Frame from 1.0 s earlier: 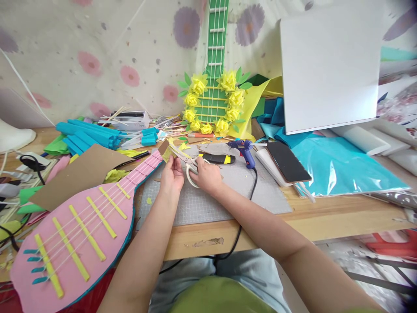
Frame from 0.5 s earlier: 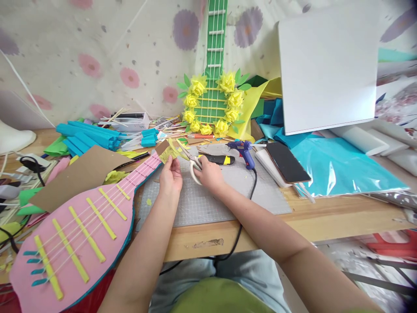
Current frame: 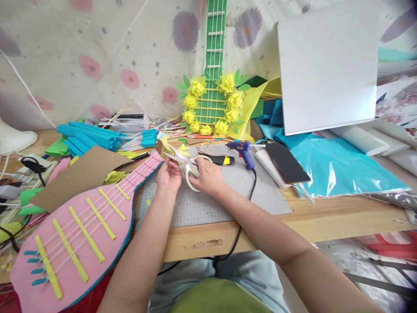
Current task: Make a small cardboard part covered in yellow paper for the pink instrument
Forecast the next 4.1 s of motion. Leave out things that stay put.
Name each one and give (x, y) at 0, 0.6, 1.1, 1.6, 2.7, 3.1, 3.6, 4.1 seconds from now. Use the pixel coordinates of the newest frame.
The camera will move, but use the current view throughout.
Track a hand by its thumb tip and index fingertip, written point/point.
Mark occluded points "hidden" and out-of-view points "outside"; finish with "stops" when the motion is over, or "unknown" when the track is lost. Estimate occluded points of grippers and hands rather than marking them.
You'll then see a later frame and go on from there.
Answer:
white-handled scissors: (188, 165) (190, 164) (192, 163) (194, 163) (211, 173) stops
cardboard piece with yellow paper: (162, 149) (163, 151) (165, 153) (168, 154) (184, 155) (181, 155) (184, 156) (189, 156)
blue hot glue gun: (242, 151) (242, 151) (242, 151) (242, 151) (243, 150) (242, 143) (222, 157) (219, 159)
left hand: (169, 158)/(169, 152) (171, 159)/(170, 153) (173, 160)/(171, 158) (174, 160)/(171, 158) (181, 161)/(166, 153) (179, 161)/(163, 155) (182, 162)/(167, 155) (185, 163)/(172, 154)
right hand: (189, 172)/(195, 166) (191, 170)/(197, 165) (193, 168)/(198, 163) (196, 166)/(201, 161) (239, 157)/(247, 153) (235, 150)/(235, 153) (219, 159)/(222, 168) (216, 162)/(223, 170)

